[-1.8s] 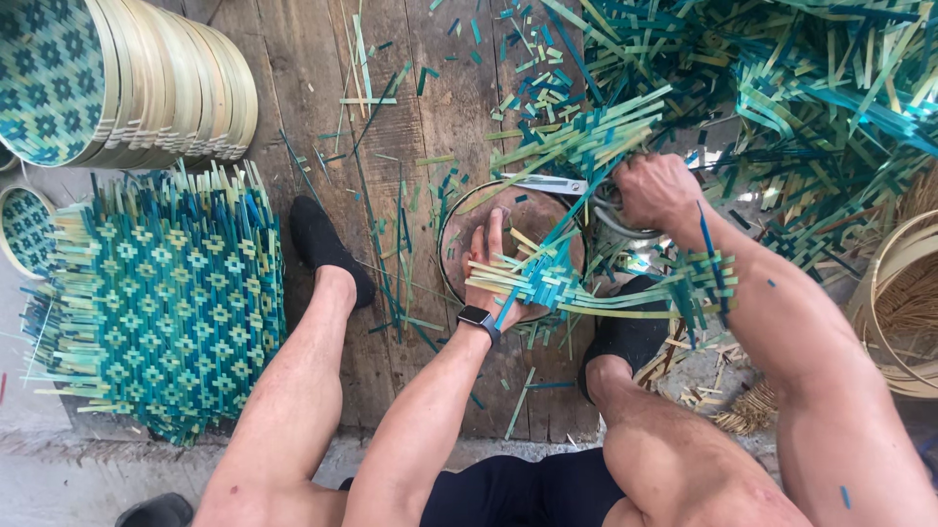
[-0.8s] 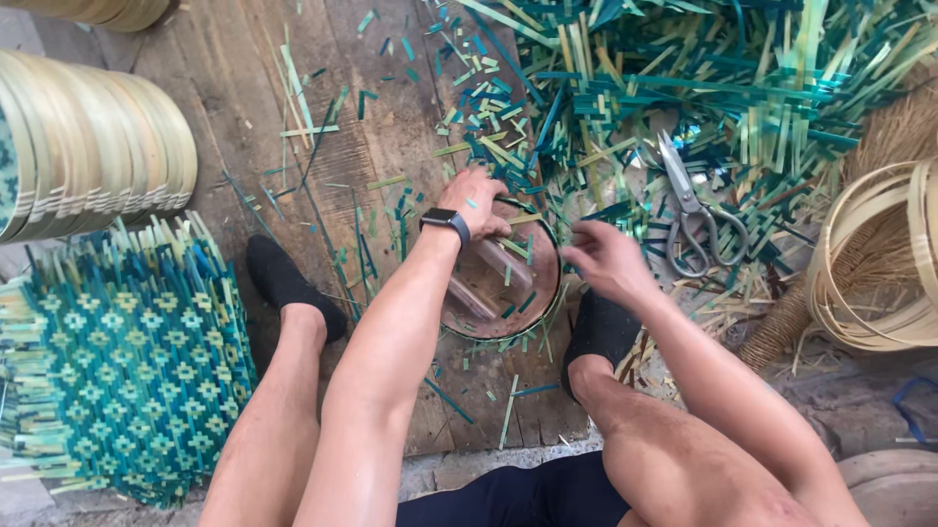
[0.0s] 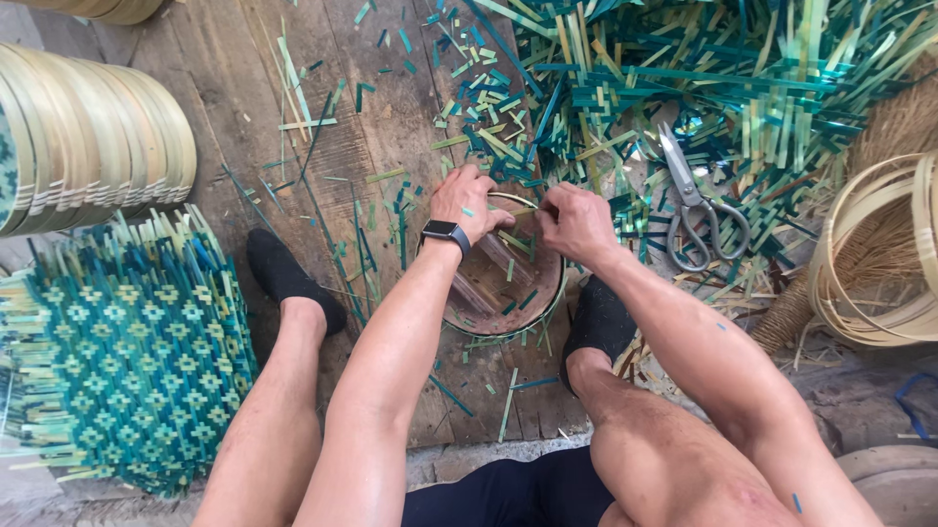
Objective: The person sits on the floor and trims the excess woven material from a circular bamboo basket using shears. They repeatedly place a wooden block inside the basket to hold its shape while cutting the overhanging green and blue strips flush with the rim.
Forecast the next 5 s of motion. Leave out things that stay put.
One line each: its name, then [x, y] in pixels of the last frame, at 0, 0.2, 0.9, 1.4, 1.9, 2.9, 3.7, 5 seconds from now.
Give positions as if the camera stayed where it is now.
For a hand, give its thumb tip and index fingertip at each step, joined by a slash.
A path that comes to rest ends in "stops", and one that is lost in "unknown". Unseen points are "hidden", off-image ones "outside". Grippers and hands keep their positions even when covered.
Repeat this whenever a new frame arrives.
round wooden mold block: [497, 266] [496, 264] [488, 265] [486, 248] [485, 229] [536, 230] [588, 252] [477, 202]
round woven bamboo basket: [497, 268] [496, 266] [487, 265] [482, 251] [480, 233] [402, 228] [391, 184] hidden
left hand: [509, 223]/[491, 188] [504, 221]/[485, 188] [463, 201]/[463, 189] [415, 251]/[416, 262] [454, 291]/[456, 294] [362, 259]/[382, 256] [392, 234]/[404, 229] [245, 375]/[194, 367]
right hand: [541, 214]/[547, 212] [604, 152]/[597, 167] [544, 252]/[554, 242] [548, 244]/[558, 227] [546, 248]/[556, 249] [578, 208]/[538, 213] [642, 239]/[599, 238] [570, 259]/[567, 250]

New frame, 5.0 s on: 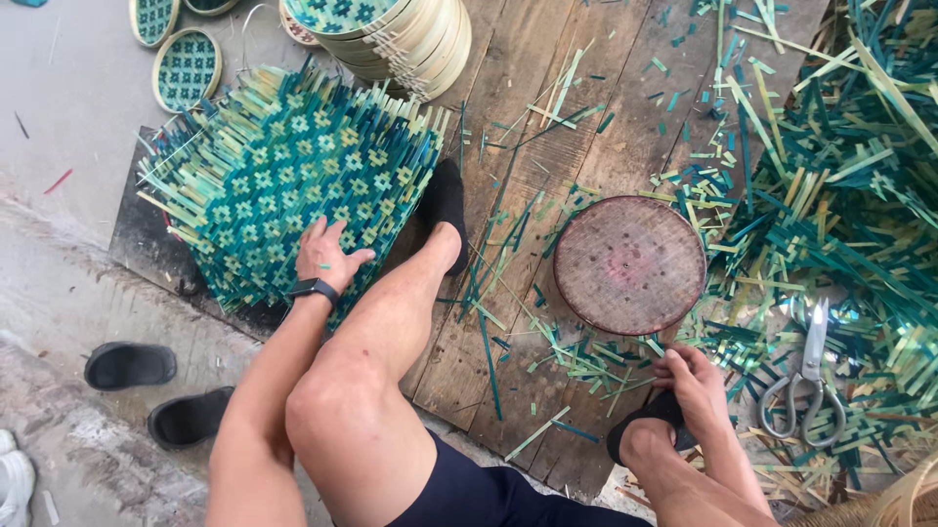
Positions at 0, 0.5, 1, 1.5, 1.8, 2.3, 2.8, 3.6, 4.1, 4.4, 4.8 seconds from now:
square green woven mat: [300, 190] [177, 123] [636, 228] [616, 262] [612, 263] [632, 264] stops
left hand: [369, 257]/[341, 224] [136, 190]/[138, 178] [571, 336]/[594, 317] [529, 247]/[524, 242] [524, 250]/[520, 239] [512, 227]/[494, 207] [523, 227]/[508, 208] [525, 235]/[515, 220] [518, 232]/[507, 219] [519, 222]/[508, 208] [706, 269]/[711, 245]
right hand: [671, 352]/[666, 346] [686, 358]/[676, 350] [753, 310]/[740, 295] [676, 299]/[688, 283] [685, 307]/[714, 300] outside outside outside outside outside outside

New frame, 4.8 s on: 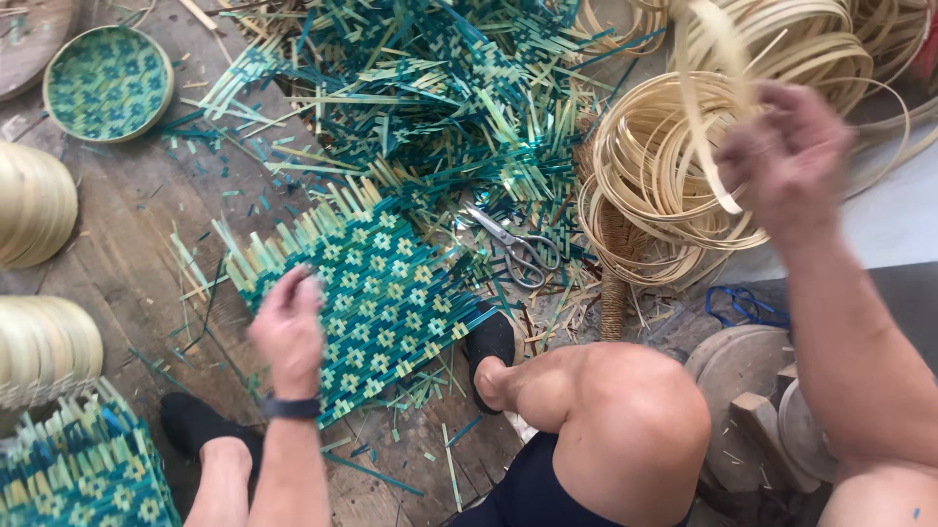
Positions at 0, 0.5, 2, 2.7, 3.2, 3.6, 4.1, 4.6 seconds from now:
single bamboo hoop: [715, 102] [380, 341] [300, 316] [331, 306] stops
left hand: [310, 285]/[301, 269] [283, 315]/[309, 299] [175, 333]/[197, 355] [275, 339]/[267, 334] [275, 346]/[271, 344] stops
right hand: [744, 125]/[745, 101] [326, 323]/[274, 296] [348, 219]/[333, 219] [380, 268]/[381, 255] [390, 278]/[393, 269] [389, 275]/[384, 265] [387, 273]/[388, 265] [390, 276]/[394, 268]

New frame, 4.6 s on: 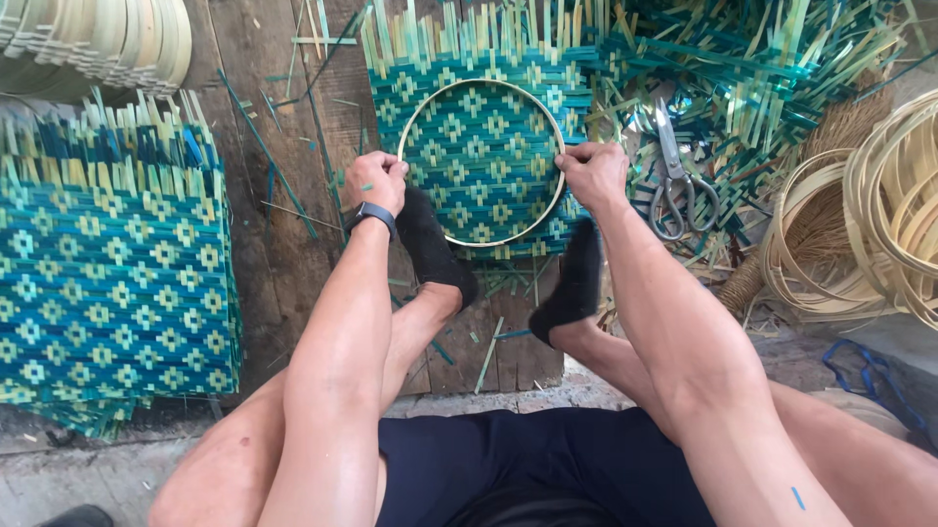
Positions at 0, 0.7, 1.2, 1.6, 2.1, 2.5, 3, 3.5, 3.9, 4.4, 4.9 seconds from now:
square green woven mat: [481, 146] [480, 135] [486, 138] [480, 146] [480, 151] [483, 166] [479, 176] [479, 167] [475, 178] [481, 182] [475, 161]
single bamboo hoop: [481, 162] [485, 164] [492, 163] [483, 172] [480, 175] [485, 182] [484, 190] [482, 177] [478, 182] [487, 183] [475, 166]
left hand: [403, 165]/[396, 163] [461, 82]/[453, 79] [464, 80]/[459, 79] [463, 87]/[464, 88] [466, 87]/[459, 96] [473, 94]/[461, 102] [473, 101]/[466, 103] [438, 105]/[416, 84] [411, 136]/[409, 145] [409, 158]/[407, 174] [379, 182]/[370, 190]
right hand: [560, 160]/[568, 153] [472, 230]/[443, 174] [449, 229]/[447, 187] [496, 110]/[493, 80] [523, 91]/[541, 86] [534, 102]/[540, 122] [523, 97]/[537, 126] [439, 87]/[458, 105] [417, 106]/[460, 113] [410, 116]/[461, 112] [607, 102]/[642, 92]

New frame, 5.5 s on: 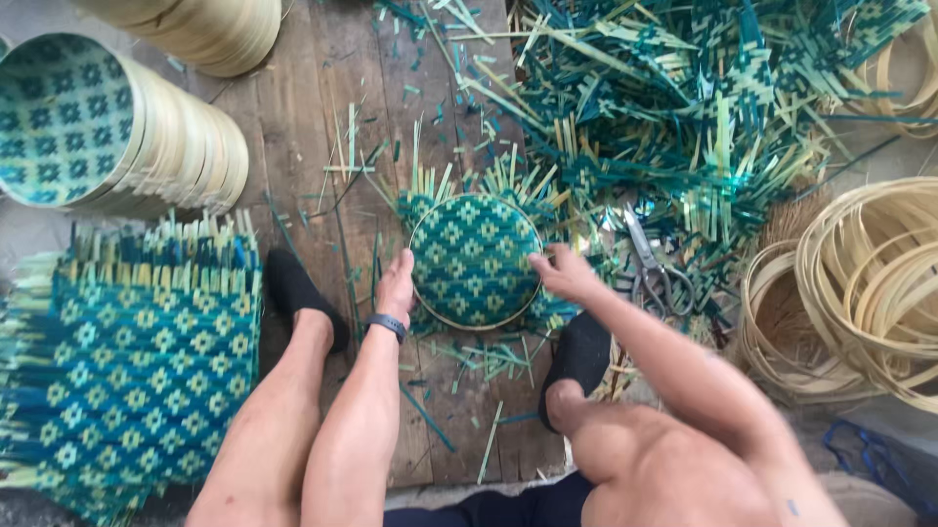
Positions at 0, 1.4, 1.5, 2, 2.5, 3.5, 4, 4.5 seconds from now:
metal shears: [651, 266] [651, 266] [651, 266] [635, 246] [642, 267] [578, 259] [583, 253] [571, 240]
round wooden mold block: hidden [484, 230] [493, 245] [487, 261] stops
left hand: [406, 250]/[407, 253] [340, 237]/[332, 234] [365, 237]/[355, 235] [516, 268]/[451, 241] [504, 277]/[479, 217] [511, 281]/[484, 222] [488, 277]/[497, 224] [485, 275]/[510, 236]
right hand: [528, 257]/[548, 247] [472, 265]/[490, 190] [475, 269]/[493, 200] [630, 233]/[638, 232] [645, 295]/[666, 274] [587, 264]/[606, 253] [596, 249]/[614, 238] [578, 248]/[605, 224]

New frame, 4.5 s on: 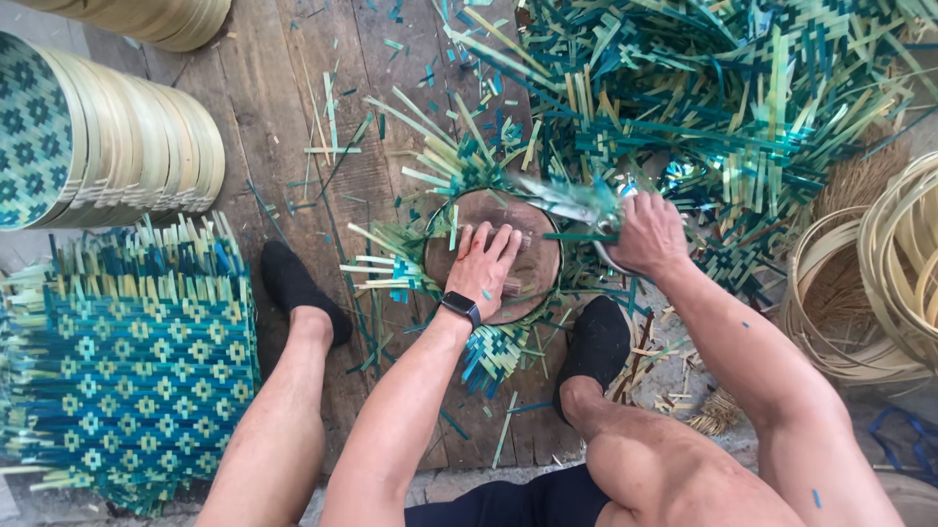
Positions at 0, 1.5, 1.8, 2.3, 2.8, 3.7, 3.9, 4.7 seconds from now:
metal shears: [594, 217] [594, 228] [587, 212] [582, 214] [587, 220] [573, 222] [567, 213] [572, 206]
left hand: [492, 278]/[517, 233] [520, 280]/[486, 235] [514, 290]/[498, 237] [500, 290]/[505, 248] [502, 296]/[502, 254] [528, 292]/[464, 232] [526, 297]/[473, 229] [500, 322]/[498, 239]
right hand: [599, 237]/[632, 206] [597, 234]/[617, 203] [605, 221]/[616, 201] [606, 222]/[609, 203] [611, 229]/[612, 213] [594, 221]/[596, 210] [584, 226]/[598, 207] [594, 218]/[609, 193]

